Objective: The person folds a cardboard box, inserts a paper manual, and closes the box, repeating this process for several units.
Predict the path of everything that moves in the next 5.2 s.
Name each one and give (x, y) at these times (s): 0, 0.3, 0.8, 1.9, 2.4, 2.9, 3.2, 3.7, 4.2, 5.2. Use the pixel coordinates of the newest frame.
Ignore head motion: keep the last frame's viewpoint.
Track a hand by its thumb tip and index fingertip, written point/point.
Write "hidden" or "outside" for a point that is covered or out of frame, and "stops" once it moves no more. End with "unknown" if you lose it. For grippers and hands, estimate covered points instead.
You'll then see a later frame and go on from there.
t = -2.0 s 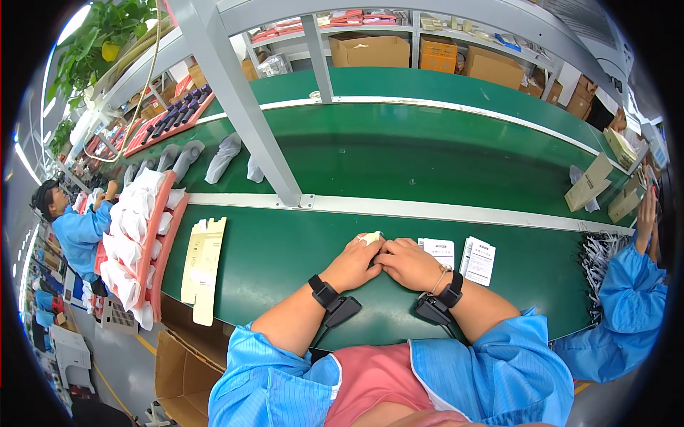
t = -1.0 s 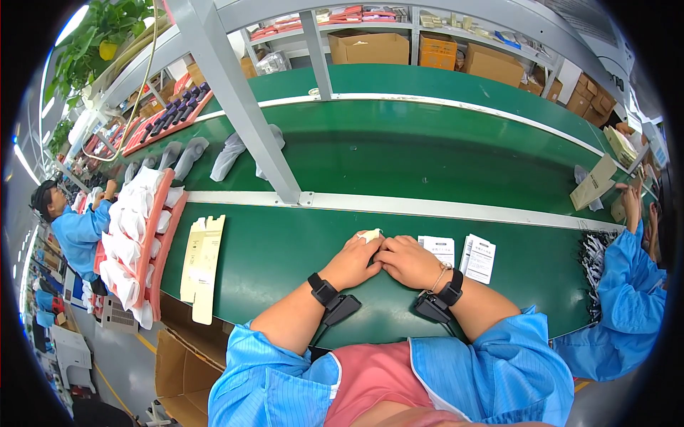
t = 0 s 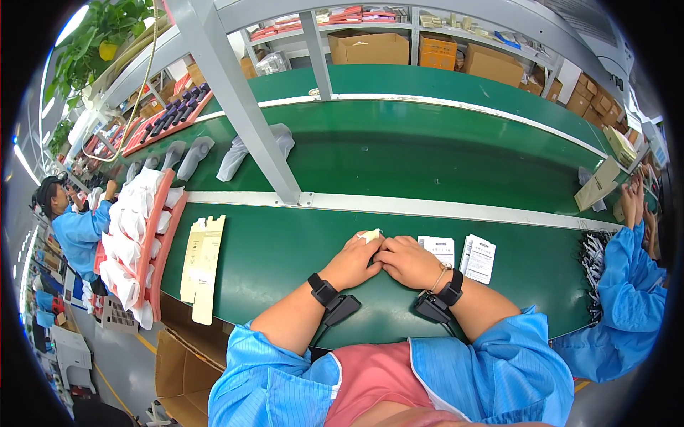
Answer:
cream cardboard box: (201, 266) (201, 266) (201, 266) (201, 266) (201, 266) (201, 266) (201, 266) (201, 266) (201, 266) (203, 243)
left hand: (379, 263)/(383, 240) (378, 265)/(383, 242) (374, 263)/(377, 241) (377, 262)/(384, 236) (377, 264)/(385, 240) (378, 265)/(387, 244) (378, 267)/(387, 243) (378, 265)/(386, 242) (382, 250)/(383, 230) (217, 250)/(186, 240)
right hand: (386, 267)/(380, 262) (383, 264)/(378, 259) (380, 266)/(376, 263) (384, 264)/(379, 262) (386, 265)/(379, 263) (392, 262)/(386, 258) (393, 266)/(390, 264) (395, 259)/(391, 255) (399, 256)/(393, 245) (392, 249)/(387, 240)

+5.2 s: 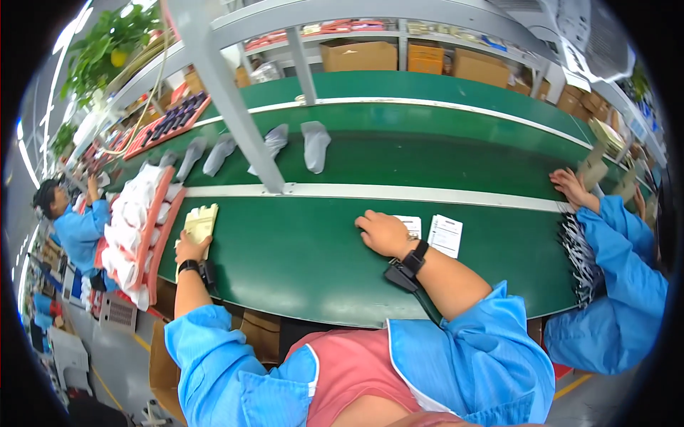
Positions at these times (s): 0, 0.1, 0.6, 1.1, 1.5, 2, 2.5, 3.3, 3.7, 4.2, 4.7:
cream cardboard box: (198, 233) (195, 229) (204, 182) (354, 196) (356, 208) (351, 215) (355, 216) (350, 216) (322, 203) (328, 194) (335, 192)
white paper manual: (409, 226) (409, 226) (409, 226) (409, 226) (409, 226) (409, 226) (409, 226) (409, 226) (409, 226) (407, 233) (339, 176)
left hand: (210, 240)/(182, 231) (205, 238)/(178, 230) (210, 206)/(180, 183) (351, 227)/(341, 191) (350, 231)/(357, 206) (348, 235)/(337, 199) (350, 233)/(346, 196) (350, 232)/(331, 191) (324, 207)/(302, 189) (335, 212)/(309, 179) (339, 226)/(310, 182)
right hand: (365, 232)/(361, 225) (363, 233)/(359, 225) (359, 236)/(352, 223) (374, 204)/(376, 169) (385, 197)/(372, 165) (361, 223)/(352, 196) (365, 214)/(357, 195) (360, 234)/(351, 193) (361, 253)/(336, 232) (412, 251)/(407, 239) (358, 180)/(353, 177)

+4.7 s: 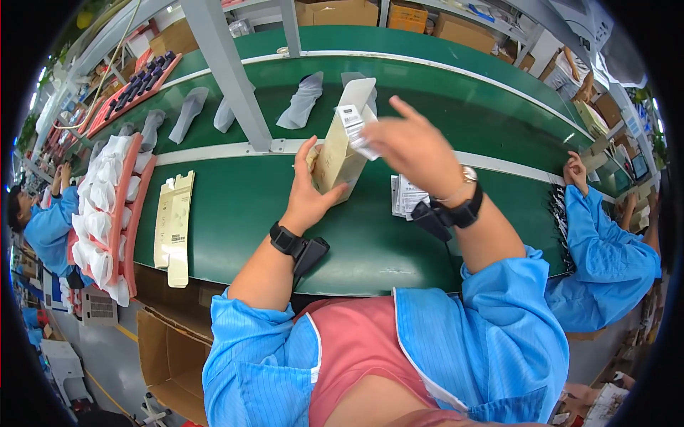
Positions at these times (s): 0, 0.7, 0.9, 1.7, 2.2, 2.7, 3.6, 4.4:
cream cardboard box: (343, 149) (399, 86) (439, 88) (483, 106) stops
left hand: (344, 187)/(311, 139) (329, 178)/(306, 142) (331, 180)/(323, 151) (334, 187)/(338, 175) (327, 188)/(332, 184) (324, 191)/(330, 186) (330, 191)/(335, 187) (341, 202)/(345, 193)
right hand: (383, 137)/(379, 133) (402, 100)/(410, 96) (440, 96)/(443, 89) (383, 181)/(379, 174) (376, 188)/(374, 181) (377, 187)/(376, 182) (370, 197)/(358, 180) (373, 193)/(364, 184)

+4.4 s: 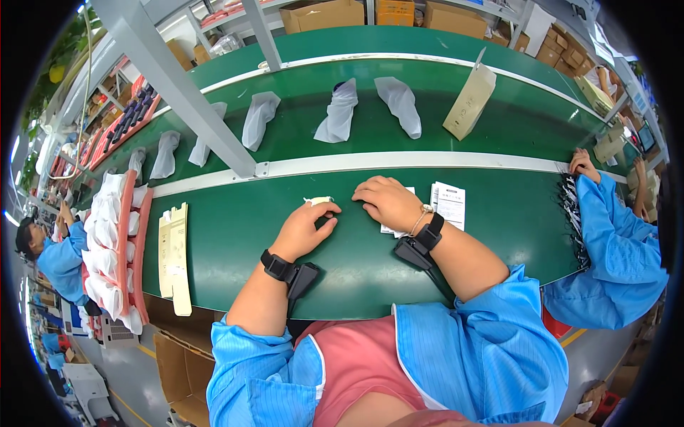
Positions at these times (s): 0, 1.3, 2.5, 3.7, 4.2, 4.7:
cream cardboard box: (173, 256) (173, 256) (173, 256) (171, 241) (165, 227) (246, 191)
product in translucent white sleeve: (338, 112) (352, 116) (406, 102) (393, 122) stops
left hand: (333, 221)/(336, 211) (345, 222)/(348, 210) (352, 222)/(350, 214) (195, 236)/(161, 228) (189, 230)/(153, 221) (267, 213)/(235, 161)
right hand: (367, 206)/(357, 198) (370, 106)/(358, 95) (403, 56)/(403, 52) (392, 177)/(387, 171) (391, 180)/(386, 174) (352, 186)/(339, 171)

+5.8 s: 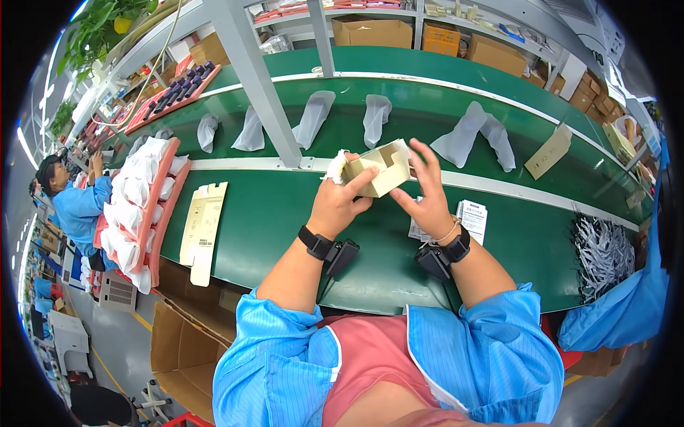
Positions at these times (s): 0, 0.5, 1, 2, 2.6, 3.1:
cream cardboard box: (379, 170) (384, 179) (387, 190) (371, 177) (369, 170) (369, 169)
white paper manual: (418, 228) (418, 228) (418, 228) (418, 228) (427, 217) (437, 195)
left hand: (368, 198)/(379, 169) (373, 205)/(380, 173) (375, 211)/(383, 183) (375, 184)/(344, 155) stops
right hand: (392, 194)/(405, 149) (394, 200)/(388, 176) (409, 191)/(403, 169) (415, 240)/(398, 216) (432, 235)/(430, 226) (452, 195)/(448, 188)

